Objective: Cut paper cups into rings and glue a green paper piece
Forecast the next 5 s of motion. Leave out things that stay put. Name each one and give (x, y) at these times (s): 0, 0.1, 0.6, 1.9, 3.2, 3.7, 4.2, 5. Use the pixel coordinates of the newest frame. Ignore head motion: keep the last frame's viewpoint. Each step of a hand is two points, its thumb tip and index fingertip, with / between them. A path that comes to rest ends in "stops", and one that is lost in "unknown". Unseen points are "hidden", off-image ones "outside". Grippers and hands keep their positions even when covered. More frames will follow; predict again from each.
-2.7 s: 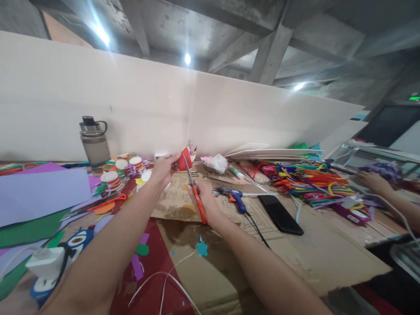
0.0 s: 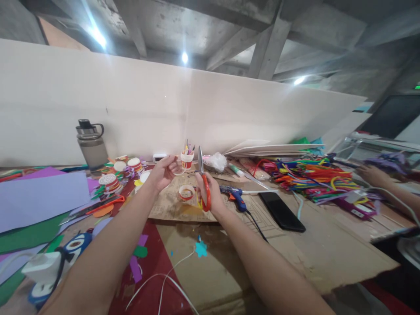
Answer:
red-handled scissors: (204, 180) (207, 178) (213, 176) (215, 171) (210, 178) (209, 178) (201, 182) (191, 185)
red paper cup ring: (177, 166) (181, 164) (196, 171) (196, 167) (199, 177) (196, 177) (180, 164) (172, 162)
left hand: (177, 155)/(176, 160) (180, 159)/(179, 163) (196, 177)/(192, 175) (198, 176)/(198, 160) (199, 174)/(203, 166) (197, 173)/(196, 172) (186, 158)/(180, 156) (176, 155)/(172, 154)
right hand: (194, 173)/(198, 180) (196, 172)/(200, 180) (198, 171)/(204, 171) (200, 172)/(206, 167) (200, 178)/(204, 175) (196, 178)/(203, 175) (195, 180)/(195, 171) (188, 187)/(185, 180)

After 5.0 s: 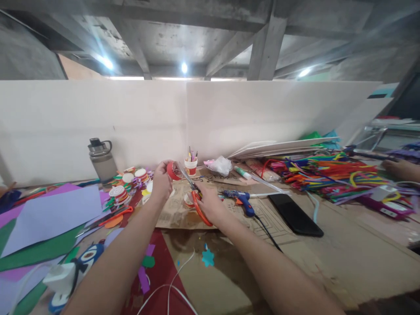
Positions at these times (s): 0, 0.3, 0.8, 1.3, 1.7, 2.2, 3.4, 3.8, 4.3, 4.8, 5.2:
left hand: (177, 164)/(173, 164) (178, 167)/(173, 164) (177, 163)/(173, 164) (174, 163)/(171, 165) (178, 168)/(174, 170) (176, 165)/(173, 166) (174, 166)/(172, 167) (178, 170)/(175, 169) (176, 169)/(175, 171) stops

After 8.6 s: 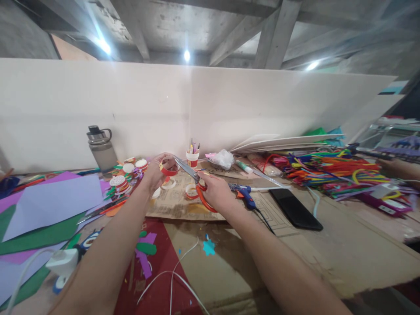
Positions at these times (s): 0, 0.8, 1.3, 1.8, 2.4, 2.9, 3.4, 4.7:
red-handled scissors: (198, 184) (198, 183) (198, 184) (202, 183) (211, 176) (198, 183) stops
right hand: (199, 185)/(195, 172) (200, 184)/(196, 175) (199, 185)/(195, 176) (200, 182)/(196, 176) (199, 175)/(201, 168) (193, 184)/(192, 173) stops

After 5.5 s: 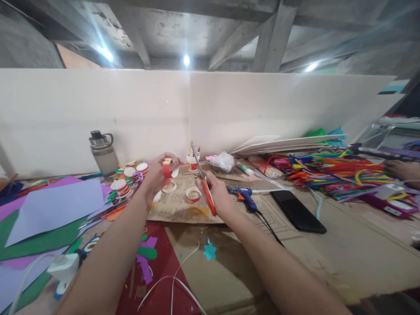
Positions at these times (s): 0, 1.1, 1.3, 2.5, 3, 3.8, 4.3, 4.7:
red-handled scissors: (203, 181) (208, 180) (205, 181) (198, 188) stops
red paper cup ring: (169, 168) (194, 181) (185, 175) (173, 166) (173, 166) (172, 168) stops
left hand: (180, 164)/(175, 162) (199, 175)/(197, 173) (193, 167)/(189, 169) (182, 159)/(176, 161) (180, 159)/(175, 161) (182, 163)/(175, 167) (182, 164)/(178, 165) (183, 166)/(176, 169)
right hand: (197, 180)/(196, 177) (198, 185)/(198, 178) (195, 182)/(196, 176) (193, 188)/(193, 182) stops

